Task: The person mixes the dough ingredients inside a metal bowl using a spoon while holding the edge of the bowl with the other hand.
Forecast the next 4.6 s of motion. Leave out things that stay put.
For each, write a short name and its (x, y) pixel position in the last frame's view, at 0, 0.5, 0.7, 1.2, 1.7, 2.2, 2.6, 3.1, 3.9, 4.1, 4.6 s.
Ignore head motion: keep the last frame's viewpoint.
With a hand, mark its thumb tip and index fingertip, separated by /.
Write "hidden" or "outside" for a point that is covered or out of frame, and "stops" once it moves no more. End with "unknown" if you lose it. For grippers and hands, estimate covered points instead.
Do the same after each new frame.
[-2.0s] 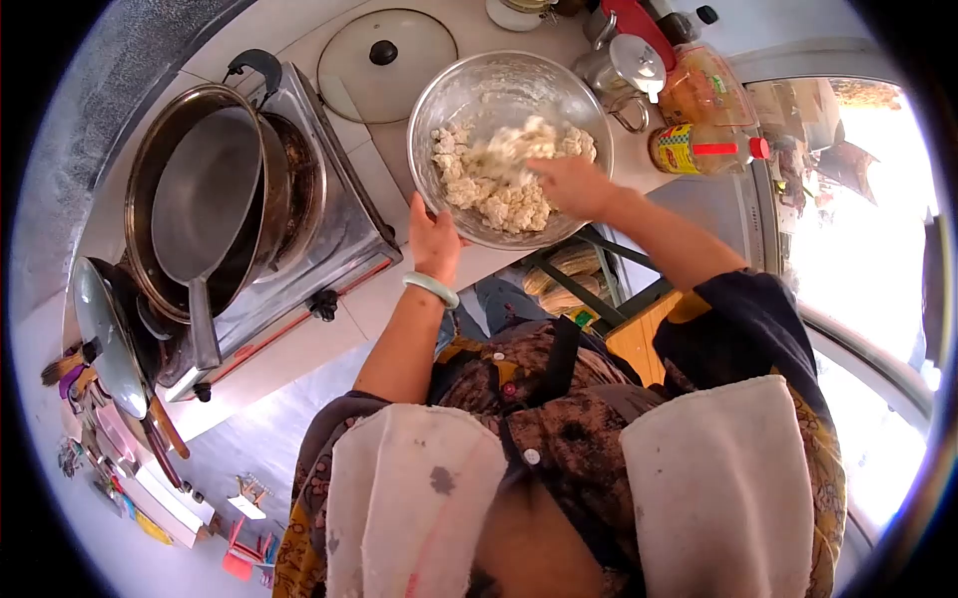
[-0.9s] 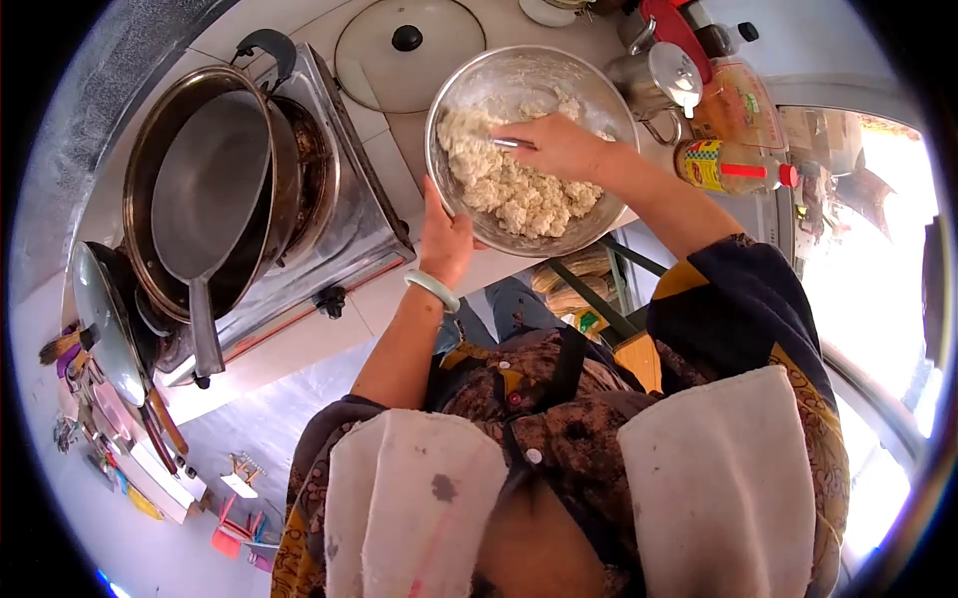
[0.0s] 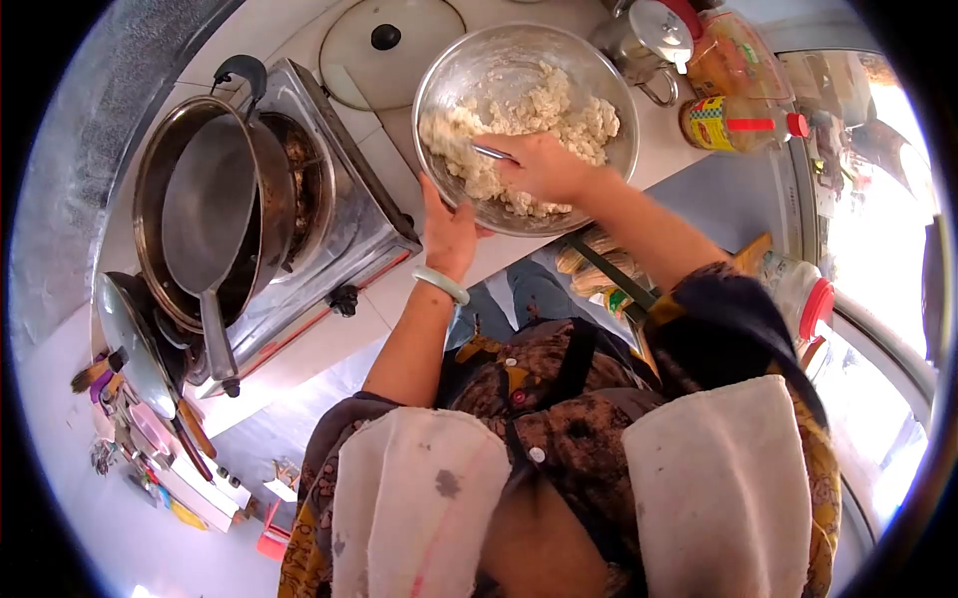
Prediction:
metal spoon: (479, 149) (494, 96) (474, 103) (481, 94) (499, 166) (493, 97) (517, 91) (478, 146) (482, 171) (481, 96) (470, 110)
lumpy pale dough: (525, 130) (513, 155) (544, 131) (520, 149) (526, 127) (515, 150) (516, 141) (524, 120) (527, 125) (537, 113) (536, 114)
left hand: (468, 200)/(427, 172) (471, 201)/(432, 177) (470, 201)/(437, 178) (472, 203)/(429, 178) (478, 208)/(452, 184) (485, 210)/(441, 196) (470, 206)/(429, 187) (473, 208)/(432, 186) stops
right hand: (500, 162)/(477, 139) (499, 117)/(495, 104) (485, 121)/(481, 107) (489, 114)/(485, 95) (528, 178)/(501, 166) (509, 112)/(501, 97) (522, 100)/(520, 96) (489, 152)/(482, 140) (494, 174)/(482, 158) (482, 117)/(479, 106) (479, 127)/(474, 112)

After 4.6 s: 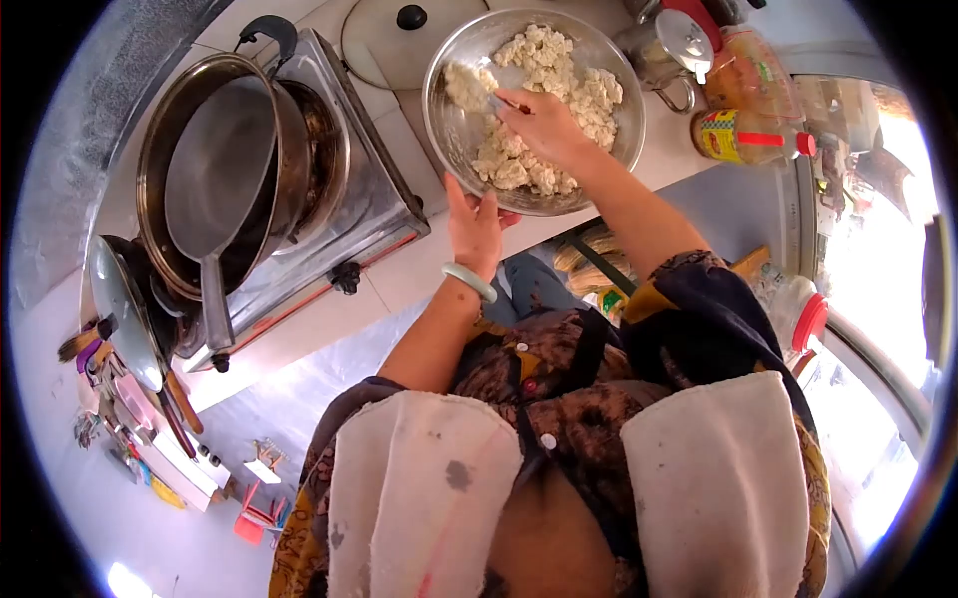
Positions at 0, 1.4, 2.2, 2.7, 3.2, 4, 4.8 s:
metal spoon: (493, 97) (537, 54) (545, 153) (539, 140) (603, 133) (493, 108) (516, 79)
lumpy pale dough: (557, 108) (534, 109) (559, 114) (553, 113) (550, 122) (528, 143) (535, 138)
left hand: (491, 195)/(449, 175) (442, 147)/(414, 121) (501, 211)/(472, 192) (459, 179)/(438, 163) (460, 187)/(425, 162) (469, 197)/(426, 168) (451, 192)/(421, 164)
right hand: (501, 115)/(496, 100) (545, 64)/(539, 57) (570, 178)/(560, 152) (548, 145)/(549, 158) (615, 151)/(612, 138) (516, 119)/(499, 105) (533, 89)/(519, 79)

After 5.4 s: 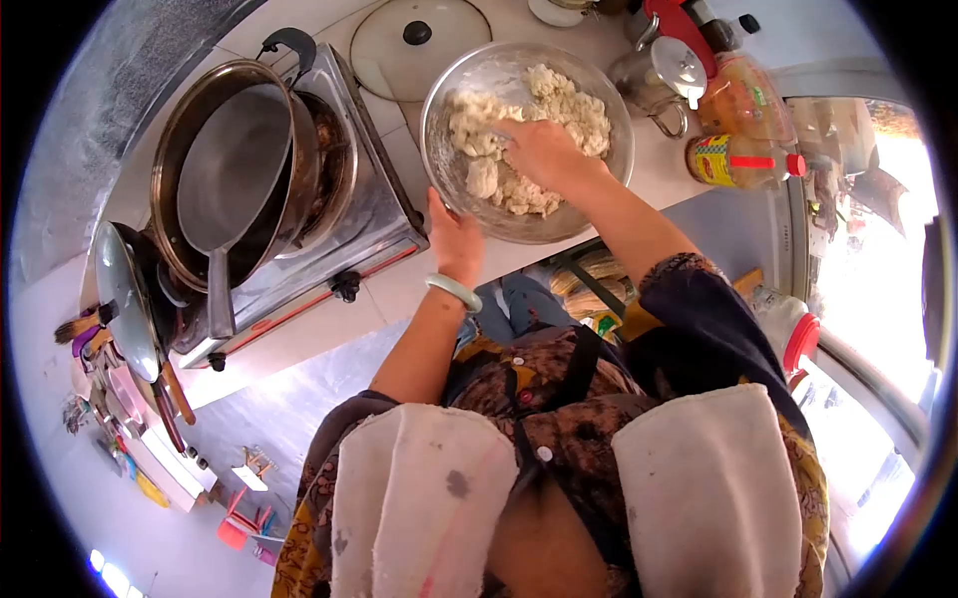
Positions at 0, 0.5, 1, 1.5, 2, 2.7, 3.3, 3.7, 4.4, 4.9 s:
metal spoon: (493, 126) (507, 121) (497, 124) (492, 180) (483, 180) (477, 128) (471, 134) (476, 129) (493, 104) (562, 115)
lumpy pale dough: (531, 142) (528, 151) (556, 136) (540, 135) (541, 130) (536, 127) (532, 128) (521, 137) (515, 137) (522, 143)
left hand: (457, 215)/(425, 189) (477, 224)/(436, 193) (479, 223)/(436, 197) (478, 219)/(435, 193) (478, 221)/(432, 195) (475, 221)/(429, 197) (477, 220)/(436, 196) (474, 218)/(428, 195) (467, 220)/(423, 198) (466, 226)/(435, 207)
right hand: (512, 146)/(496, 130) (518, 135)/(510, 116) (498, 136)/(501, 119) (514, 185)/(497, 176) (498, 195)/(485, 183) (484, 151)/(480, 136) (482, 154)/(478, 142) (491, 145)/(485, 132) (498, 117)/(494, 112) (571, 123)/(564, 111)

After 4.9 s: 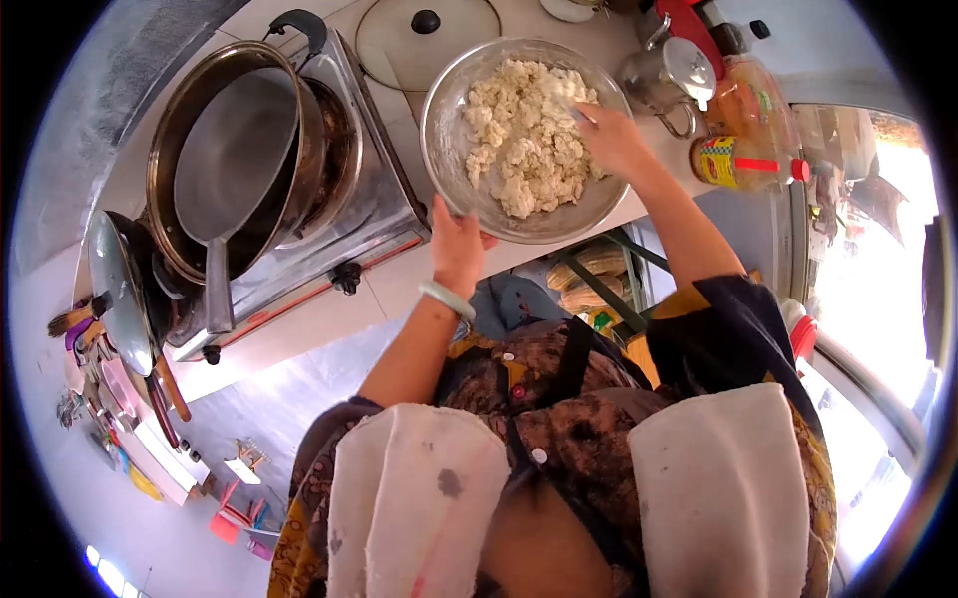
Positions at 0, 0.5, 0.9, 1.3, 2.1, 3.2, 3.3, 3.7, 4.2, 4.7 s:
metal spoon: (572, 111) (504, 153) (578, 131) (517, 133) (538, 136) (561, 157) (532, 127) (563, 154) (569, 163) (514, 130)
left hand: (471, 220)/(439, 200) (475, 214)/(438, 194) (475, 216)/(460, 197) (476, 214)/(454, 193) stops
right hand: (581, 119)/(573, 107) (521, 177)/(513, 162) (585, 139)/(582, 143) (527, 141)/(536, 148) (550, 138)/(547, 130) (580, 165)/(569, 156) (548, 139)/(538, 131) (576, 158)/(567, 151) (594, 174)/(580, 164) (528, 133)/(516, 123)

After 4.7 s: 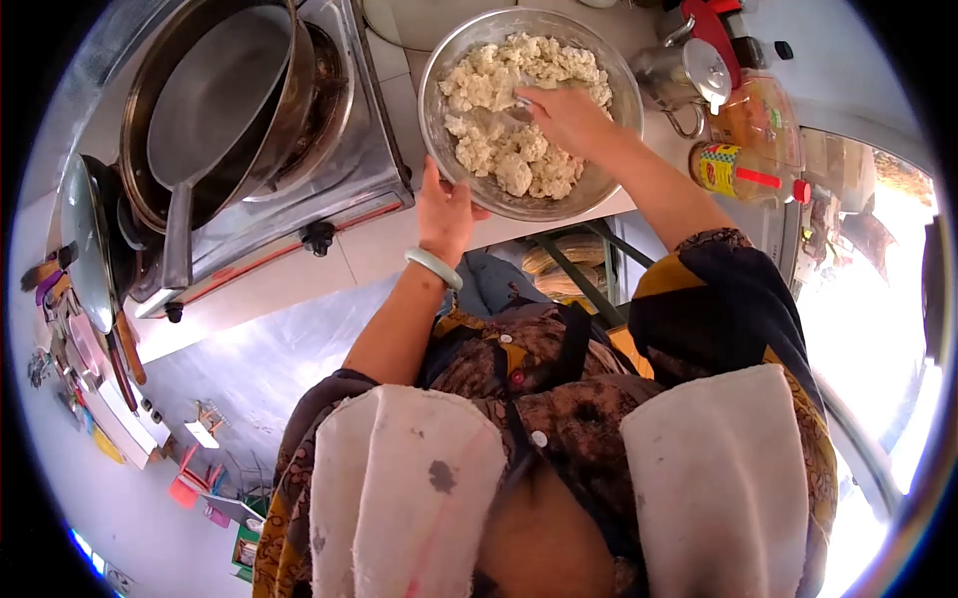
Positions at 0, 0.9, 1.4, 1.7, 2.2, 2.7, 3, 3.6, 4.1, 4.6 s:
metal spoon: (516, 102) (552, 138) (609, 117) (568, 140) (590, 96) (582, 154) (551, 100) (623, 120) (540, 84) (607, 106)
lumpy pale dough: (519, 123) (530, 120) (539, 119) (528, 118) (528, 114) (528, 118) (520, 109) (533, 116) (520, 114) (529, 120)
right hand: (532, 106)/(519, 95) (583, 152)/(562, 140) (640, 132)/(625, 122) (593, 151)/(572, 137) (609, 107)/(592, 93) (597, 170)/(592, 164) (562, 123)/(556, 112) (644, 143)/(629, 118) (575, 116)/(548, 92) (635, 136)/(625, 108)

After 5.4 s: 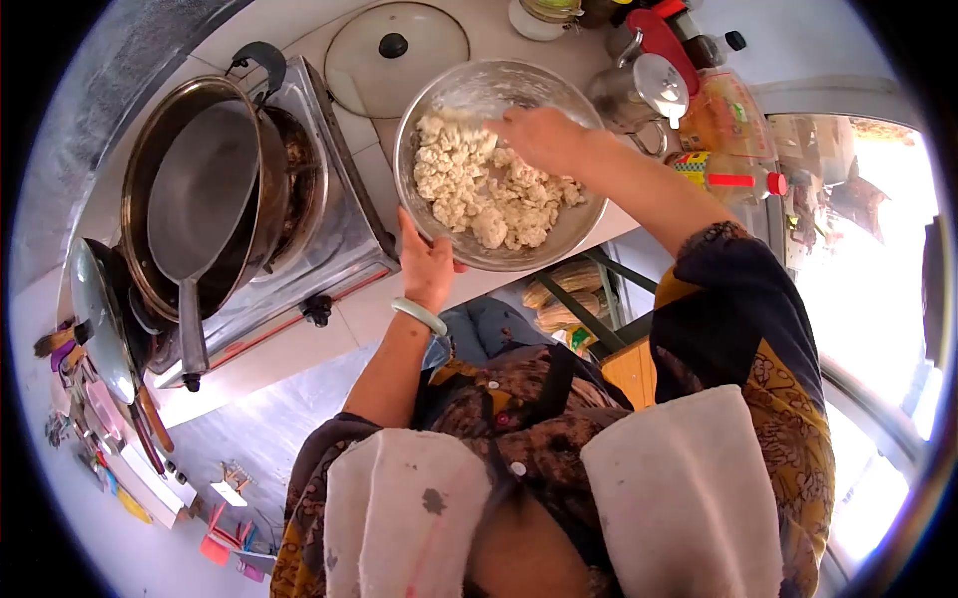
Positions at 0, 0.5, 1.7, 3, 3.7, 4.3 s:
metal spoon: (482, 123) (531, 115) (470, 129) (486, 115) (476, 129) (473, 124)
right hand: (517, 144)/(494, 125) (545, 135)/(538, 115) (498, 140)/(476, 124) (513, 124)/(496, 110) (510, 138)/(484, 122) (497, 139)/(484, 118)

